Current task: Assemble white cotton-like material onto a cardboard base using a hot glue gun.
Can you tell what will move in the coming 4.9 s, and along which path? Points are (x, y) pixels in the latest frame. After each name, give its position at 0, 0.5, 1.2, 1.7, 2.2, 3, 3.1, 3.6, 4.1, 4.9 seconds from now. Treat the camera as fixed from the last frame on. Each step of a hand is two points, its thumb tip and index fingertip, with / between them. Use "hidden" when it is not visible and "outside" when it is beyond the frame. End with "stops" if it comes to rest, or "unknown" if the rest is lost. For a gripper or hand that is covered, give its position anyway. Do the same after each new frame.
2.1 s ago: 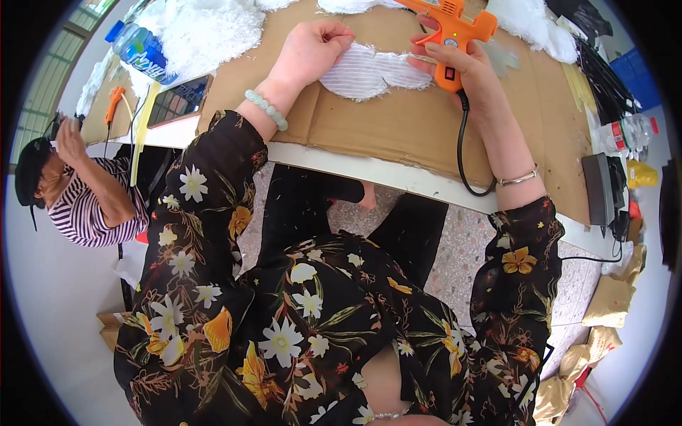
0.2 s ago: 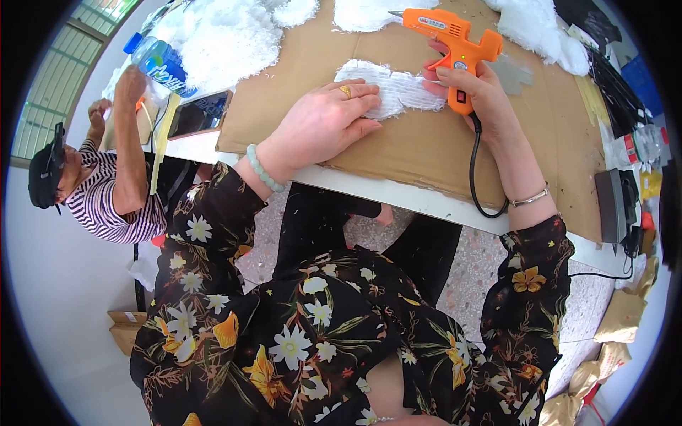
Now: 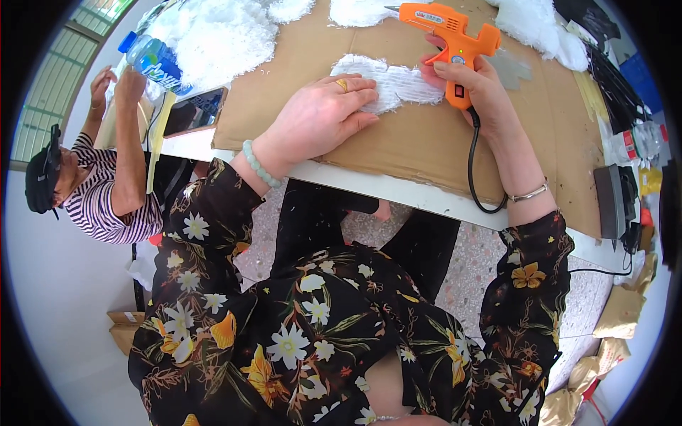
orange hot glue gun: (456, 39) (454, 43) (453, 41) (472, 35) (492, 42) (481, 50) (478, 52) (463, 65) (452, 76) (408, 19)
left hand: (372, 117)/(371, 96) (369, 113)/(370, 98) (366, 111)/(371, 105) (380, 113)/(380, 101) (383, 134)/(392, 112) (376, 142)/(381, 121) (376, 141)/(379, 122) (370, 132)/(367, 126) (373, 133)/(373, 126) (387, 150)/(389, 119)
right hand: (440, 66)/(435, 45) (440, 65)/(429, 40) (437, 67)/(426, 45) (457, 61)/(442, 32) (482, 73)/(467, 48) (475, 82)/(462, 72) (474, 85)/(462, 74) (460, 97)/(452, 87) (449, 107)/(446, 96) (400, 28)/(390, 28)

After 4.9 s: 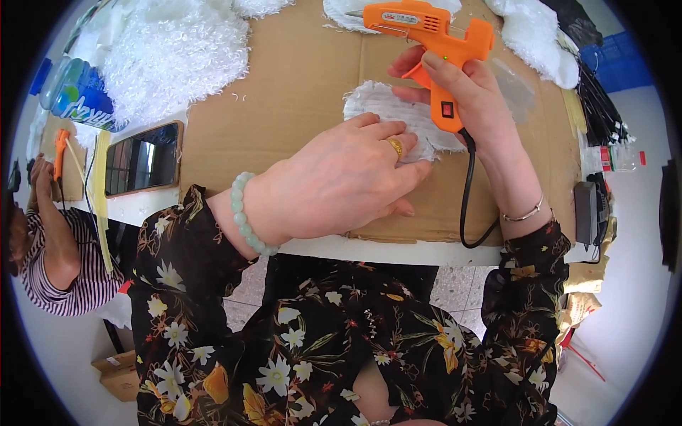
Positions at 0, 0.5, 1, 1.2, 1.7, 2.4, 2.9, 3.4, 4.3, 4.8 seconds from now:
orange hot glue gun: (439, 40) (485, 108) (466, 114) (465, 112) (465, 111) (478, 111) (474, 110) (478, 108) (486, 114) (507, 119)
right hand: (432, 53)/(408, 44) (490, 146)/(469, 111) (465, 153)/(456, 136) (463, 151)/(456, 137) (464, 145)/(459, 138) (478, 145)/(482, 140) (474, 141)/(479, 132) (481, 143)/(486, 133) (490, 148)/(497, 137) (511, 155)/(518, 147)

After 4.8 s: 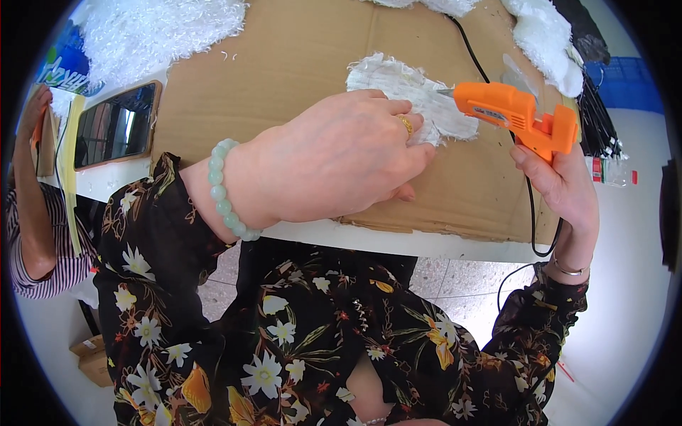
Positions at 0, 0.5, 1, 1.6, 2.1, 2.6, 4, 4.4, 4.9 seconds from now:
orange hot glue gun: (517, 114) (507, 115) (522, 122) (515, 121) (534, 130) (524, 122) (527, 125) (523, 123) (513, 118)
left hand: (403, 186)/(402, 152) (402, 185)/(401, 151) (402, 183)/(402, 150) (401, 186)/(404, 150) (394, 186)/(412, 149) (392, 188)/(417, 147) (389, 190)/(417, 148) (401, 188)/(413, 148) (400, 188)/(412, 150)
right hand: (518, 151)/(525, 144) (510, 152)/(516, 143) (523, 156)/(530, 142) (515, 157)/(522, 145) (532, 161)/(537, 145) (524, 157)/(523, 136) (527, 158)/(529, 142) (522, 158)/(522, 135) (511, 156)/(515, 125)

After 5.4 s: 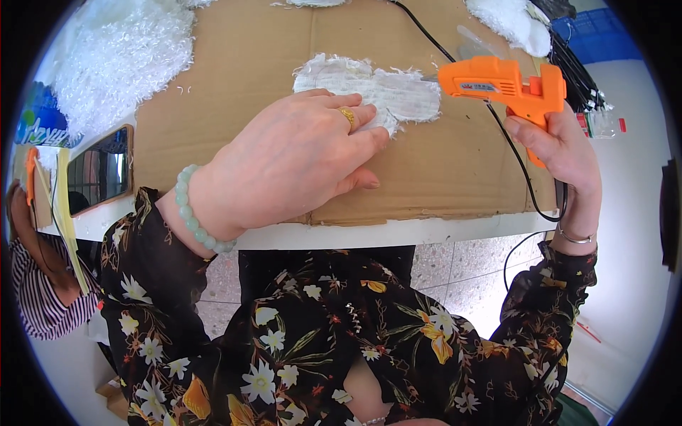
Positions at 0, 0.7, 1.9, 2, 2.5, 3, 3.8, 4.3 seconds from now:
orange hot glue gun: (507, 88) (491, 91) (481, 87) (481, 86) (489, 90) (499, 95) (491, 57) (448, 51)
right hand: (508, 120)/(505, 95) (495, 127)/(495, 104) (487, 124)/(484, 101) (486, 124)/(484, 100) (493, 125)/(490, 105) (502, 127)/(503, 104) (479, 76)/(462, 72) (431, 51)/(407, 49)

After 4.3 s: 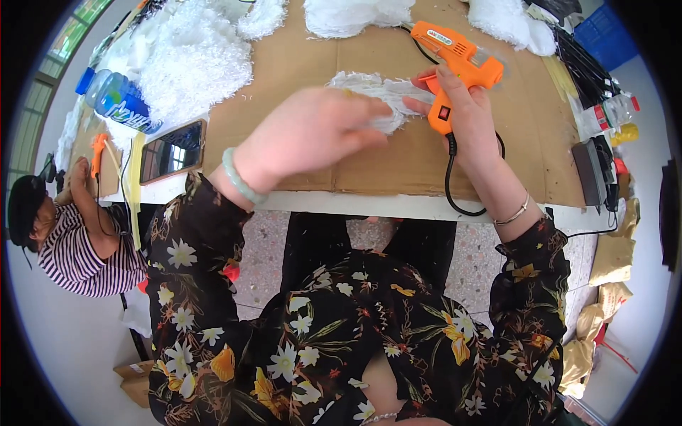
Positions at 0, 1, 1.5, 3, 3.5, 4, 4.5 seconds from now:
orange hot glue gun: (460, 66) (450, 65) (448, 67) (479, 80) (446, 97) stops
flat white ribbed fabric piece: (379, 94) (379, 94) (379, 94) (379, 94) (379, 94) (370, 108) (369, 108)
left hand: (377, 140)/(377, 118) (379, 60)/(372, 69) (355, 62)/(359, 57) (335, 67)/(350, 59) (350, 69)/(371, 71) (356, 74)/(374, 76) (356, 76)/(374, 79)
right hand: (443, 67)/(427, 68) (436, 71)/(419, 73) (435, 72)/(419, 75) (473, 103)/(455, 96) (439, 125)/(436, 121) (436, 121)/(439, 128) (440, 124)/(445, 127)

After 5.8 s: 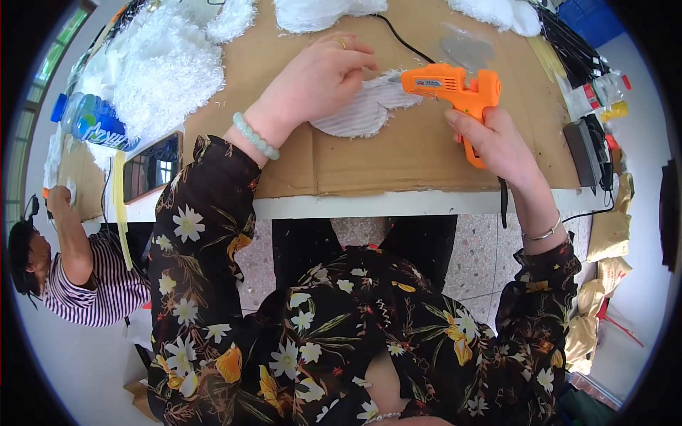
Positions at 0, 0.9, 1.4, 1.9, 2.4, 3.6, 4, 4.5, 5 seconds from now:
orange hot glue gun: (458, 89) (474, 90) (468, 89) (488, 104) (478, 105) (478, 94) (463, 95) stops
flat white ribbed fabric piece: (369, 104) (380, 96) (381, 97) (362, 90) (362, 90) (378, 90) stops
left hand: (359, 74)/(373, 71) (370, 89)/(391, 64) (363, 91)/(389, 77) (346, 90)/(381, 69) (348, 85)/(384, 67) (371, 70)/(387, 62) (361, 83)/(381, 72) (361, 97)/(374, 79) (364, 99)/(372, 81)
right hand: (453, 114)/(461, 132) (465, 113)/(472, 131) (461, 114)/(468, 129) (478, 120)/(466, 130) (470, 123)/(459, 127) (471, 115)/(462, 106) (454, 114)/(453, 113) (452, 112)/(455, 117) (450, 115)/(459, 126)

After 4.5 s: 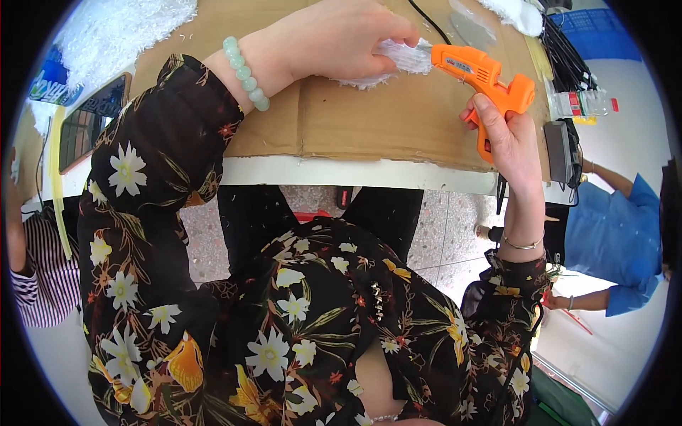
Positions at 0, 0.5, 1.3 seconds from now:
orange hot glue gun: (488, 81) (487, 84) (499, 70)
left hand: (384, 58)/(404, 42) (386, 60)/(400, 43) (400, 53)/(421, 40)
right hand: (478, 98)/(471, 102) (479, 101)/(476, 113) (495, 89)/(493, 100)

